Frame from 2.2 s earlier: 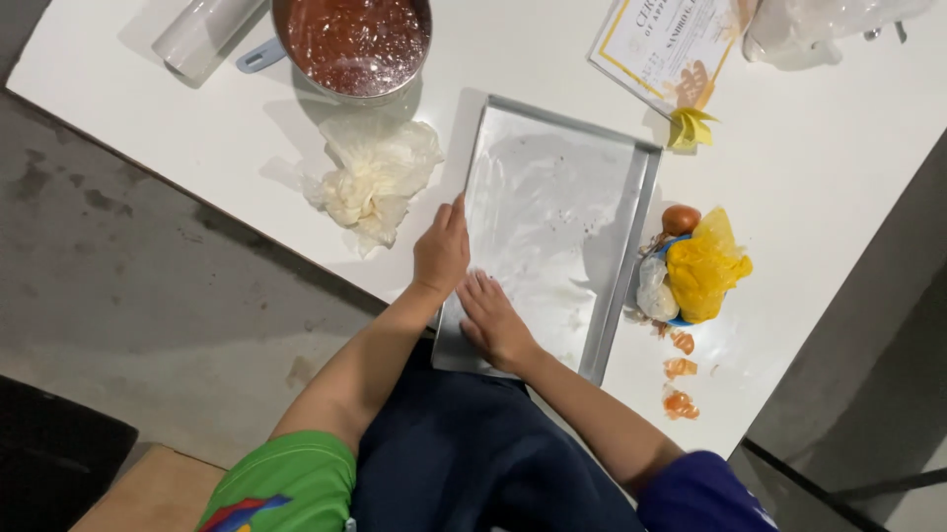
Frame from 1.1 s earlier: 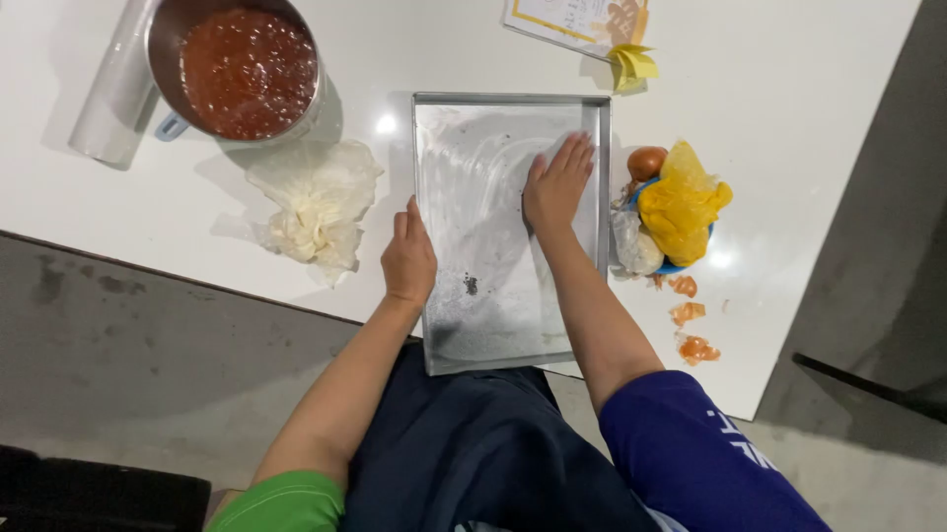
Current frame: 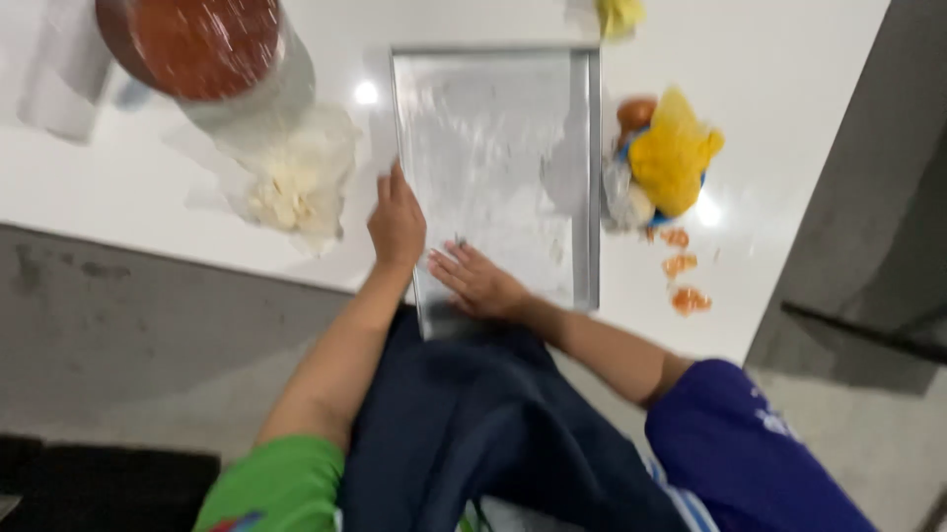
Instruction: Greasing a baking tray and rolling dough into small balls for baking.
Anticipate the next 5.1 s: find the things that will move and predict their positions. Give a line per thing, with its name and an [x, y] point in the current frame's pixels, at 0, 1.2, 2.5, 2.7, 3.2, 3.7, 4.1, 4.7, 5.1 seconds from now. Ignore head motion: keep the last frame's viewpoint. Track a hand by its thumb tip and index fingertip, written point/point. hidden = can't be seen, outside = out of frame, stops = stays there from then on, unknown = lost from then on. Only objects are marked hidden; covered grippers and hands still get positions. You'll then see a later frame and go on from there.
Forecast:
metal baking tray: [500, 185] [495, 196] [479, 185] [479, 185] [479, 185] [494, 207] [489, 195] [485, 201] [484, 207]
left hand: [408, 189]/[395, 157] [400, 193]/[389, 159] [295, 224]/[260, 205] [283, 219]/[235, 194] [287, 222]/[253, 197] [422, 245]/[398, 211] [392, 214]/[385, 173] [388, 212]/[382, 178] [385, 209]/[382, 178]
right hand: [451, 296]/[432, 261] [431, 268]/[414, 237] [346, 204]/[312, 175] [311, 204]/[277, 175] [346, 187]/[319, 166] [544, 325]/[535, 285] [503, 312]/[503, 273] [509, 334]/[495, 311] [412, 324]/[389, 313]

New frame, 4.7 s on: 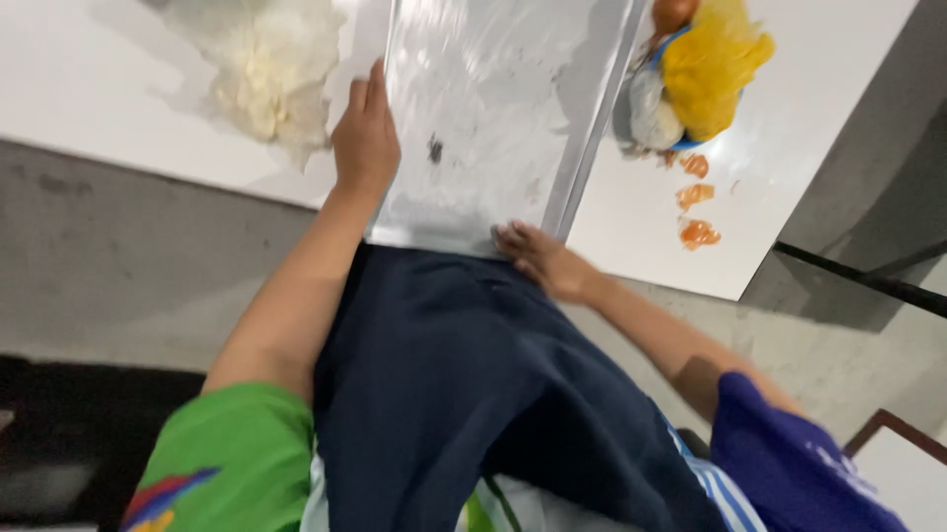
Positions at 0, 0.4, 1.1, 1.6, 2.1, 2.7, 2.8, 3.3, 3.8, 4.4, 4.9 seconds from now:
metal baking tray: [496, 96] [494, 104] [496, 97] [493, 98] [492, 96] [505, 73] [501, 73] [493, 71] [499, 92] [498, 107] [496, 106]
left hand: [379, 106]/[371, 60] [375, 102]/[371, 60] [376, 98]/[372, 59] [372, 100]/[371, 58] [378, 101]/[375, 61] [376, 100]/[375, 57] [376, 94]/[373, 53] [372, 100]/[369, 58] [381, 86]/[377, 50] [388, 88]/[376, 93] [393, 67]/[384, 66]
right hand: [512, 254]/[498, 229] [408, 239]/[382, 226] [415, 217]/[389, 204] [411, 180]/[392, 135] [525, 269]/[512, 248] [537, 86]/[583, 47] [513, 170]/[551, 131] outside [415, 172]/[397, 122] [513, 234]/[508, 201] [519, 244]/[512, 219]

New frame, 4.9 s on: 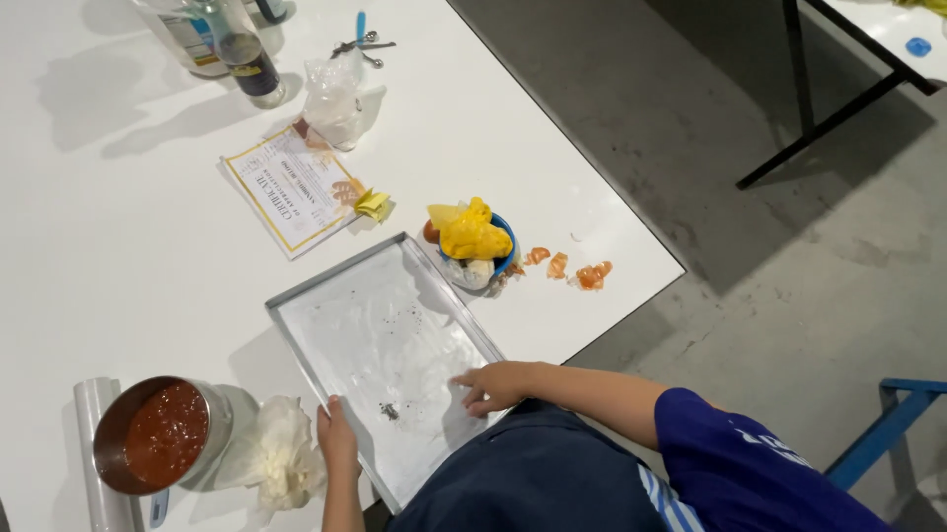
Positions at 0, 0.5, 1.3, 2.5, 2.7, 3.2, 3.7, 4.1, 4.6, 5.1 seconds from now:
metal baking tray: [397, 362] [353, 302] [768, 192] [763, 45] [672, 90] [529, 98] [481, 73] [446, 70] [409, 54] [410, 47]
left hand: [332, 402]/[336, 404] [316, 376]/[312, 368] [694, 194]/[677, 204] [721, 72]/[702, 84] [655, 119]/[637, 134] [564, 126]/[554, 130] [512, 74]/[511, 68] [484, 61]/[481, 62] [446, 46]/[446, 42] outside
right hand: [473, 411]/[461, 402] [613, 307]/[590, 292] outside [831, 88]/[808, 97] [786, 58]/[768, 59] [651, 10]/[635, 13] outside outside outside outside

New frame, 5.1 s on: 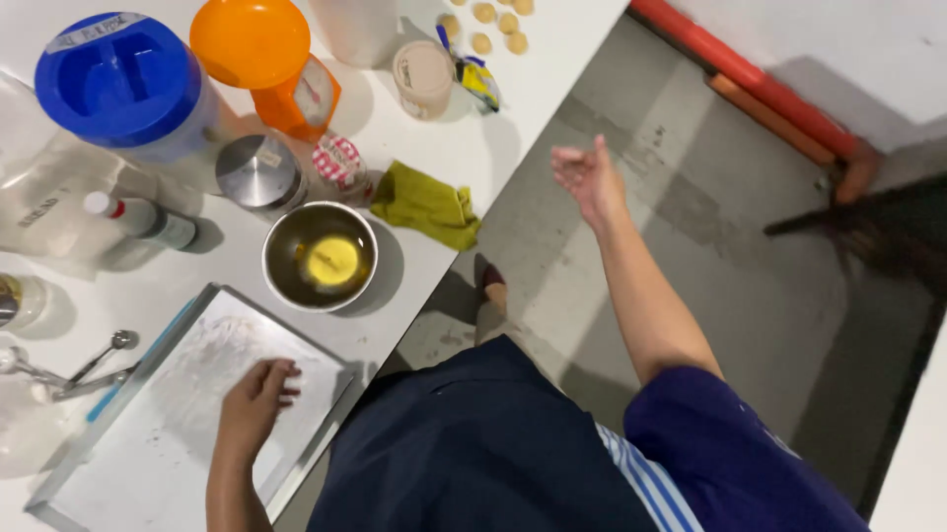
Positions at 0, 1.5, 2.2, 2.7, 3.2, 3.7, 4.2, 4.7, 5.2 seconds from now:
small dough ball: hidden hidden hidden [250, 250] [213, 342] [212, 329] [227, 342] stops
small dough ball: hidden [482, 42] [482, 42] [482, 42] [482, 42] [482, 42] [482, 42] outside [392, 74]
left hand: [288, 365]/[299, 373] [425, 9]/outside [326, 91]/[320, 52] [196, 237]/[207, 196] [171, 339]/[202, 318] [219, 331]/[215, 323] [192, 321]/[156, 319] [393, 57]/[370, 38] [344, 45]/[363, 23]
right hand: [595, 138]/[562, 160] [428, 41]/outside [359, 97]/[307, 63] [208, 239]/[146, 211] [133, 219]/[92, 189] [424, 73]/[414, 59] [507, 42]/[505, 20] outside [397, 49]/[365, 40]

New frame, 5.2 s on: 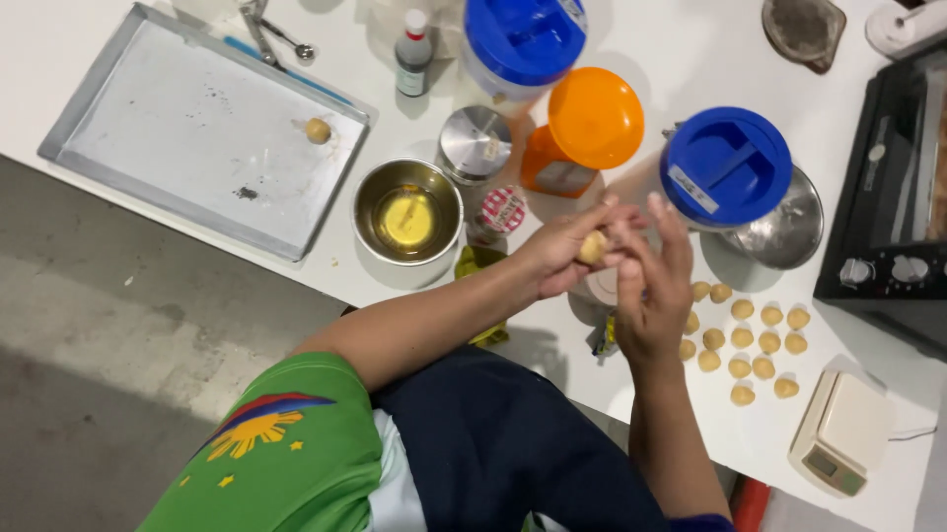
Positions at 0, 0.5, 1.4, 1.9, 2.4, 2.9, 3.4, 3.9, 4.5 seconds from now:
small dough ball: [592, 248] hidden hidden [300, 191] [294, 184] [288, 178] stops
small dough ball: [687, 350] [687, 350] [687, 350] [687, 350] [687, 350] [635, 315] [560, 264] hidden hidden
left hand: [606, 200]/[633, 213] [406, 158]/[446, 138] [208, 79]/[274, 78] [297, 158]/[304, 162] [297, 182]/[295, 170] [335, 154]/[332, 130] [600, 218]/[631, 234] [409, 131]/[465, 133] [166, 82]/[221, 69]
right hand: [607, 256]/[608, 224] [344, 156]/[348, 79] [174, 101]/[155, 26] [525, 158]/[533, 141] [713, 387]/[717, 378] [676, 342]/[698, 342] [613, 292]/[637, 261] [387, 189]/[397, 123] [113, 96]/[92, 13]

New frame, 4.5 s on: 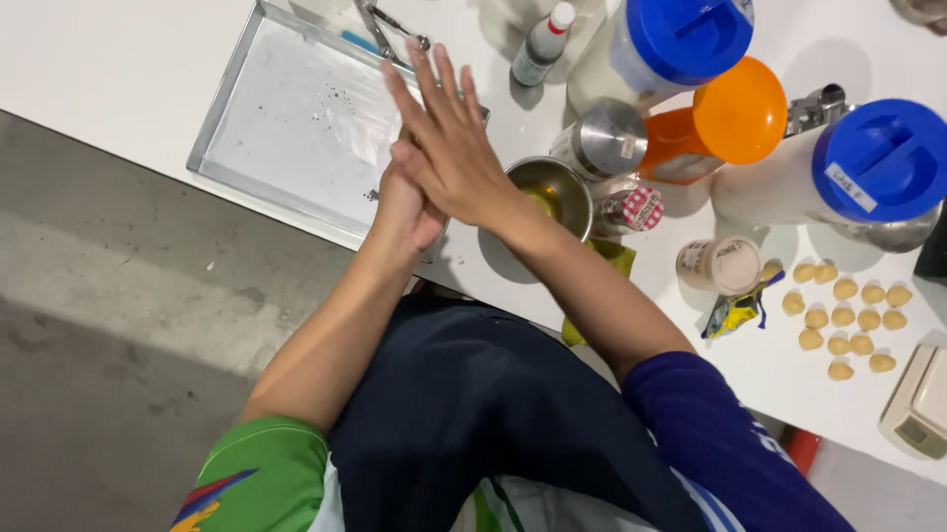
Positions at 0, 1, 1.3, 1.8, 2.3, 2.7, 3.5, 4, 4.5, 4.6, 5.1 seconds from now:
small dough ball: [811, 338] [811, 338] [811, 338] [811, 338] [811, 338] [811, 338] [811, 338] [814, 340] [889, 339] [883, 336] hidden
left hand: [415, 125]/[446, 102] [421, 225]/[413, 200] [420, 231]/[417, 208] [434, 195]/[440, 172] [443, 188]/[447, 149] [449, 138]/[453, 115] [458, 114]/[454, 74] [724, 213]/[748, 188] [886, 311]/[881, 303] [889, 289]/[895, 300] [828, 221]/[866, 225]
right hand: [397, 151]/[390, 75] [685, 224]/[676, 202] [680, 233]/[672, 213] [677, 225]/[669, 205] [683, 233]/[676, 215] [700, 243]/[693, 226] [814, 371]/[823, 370] [795, 335]/[825, 339] [883, 347]/[885, 328] [867, 343]/[881, 323] [854, 300]/[880, 252]

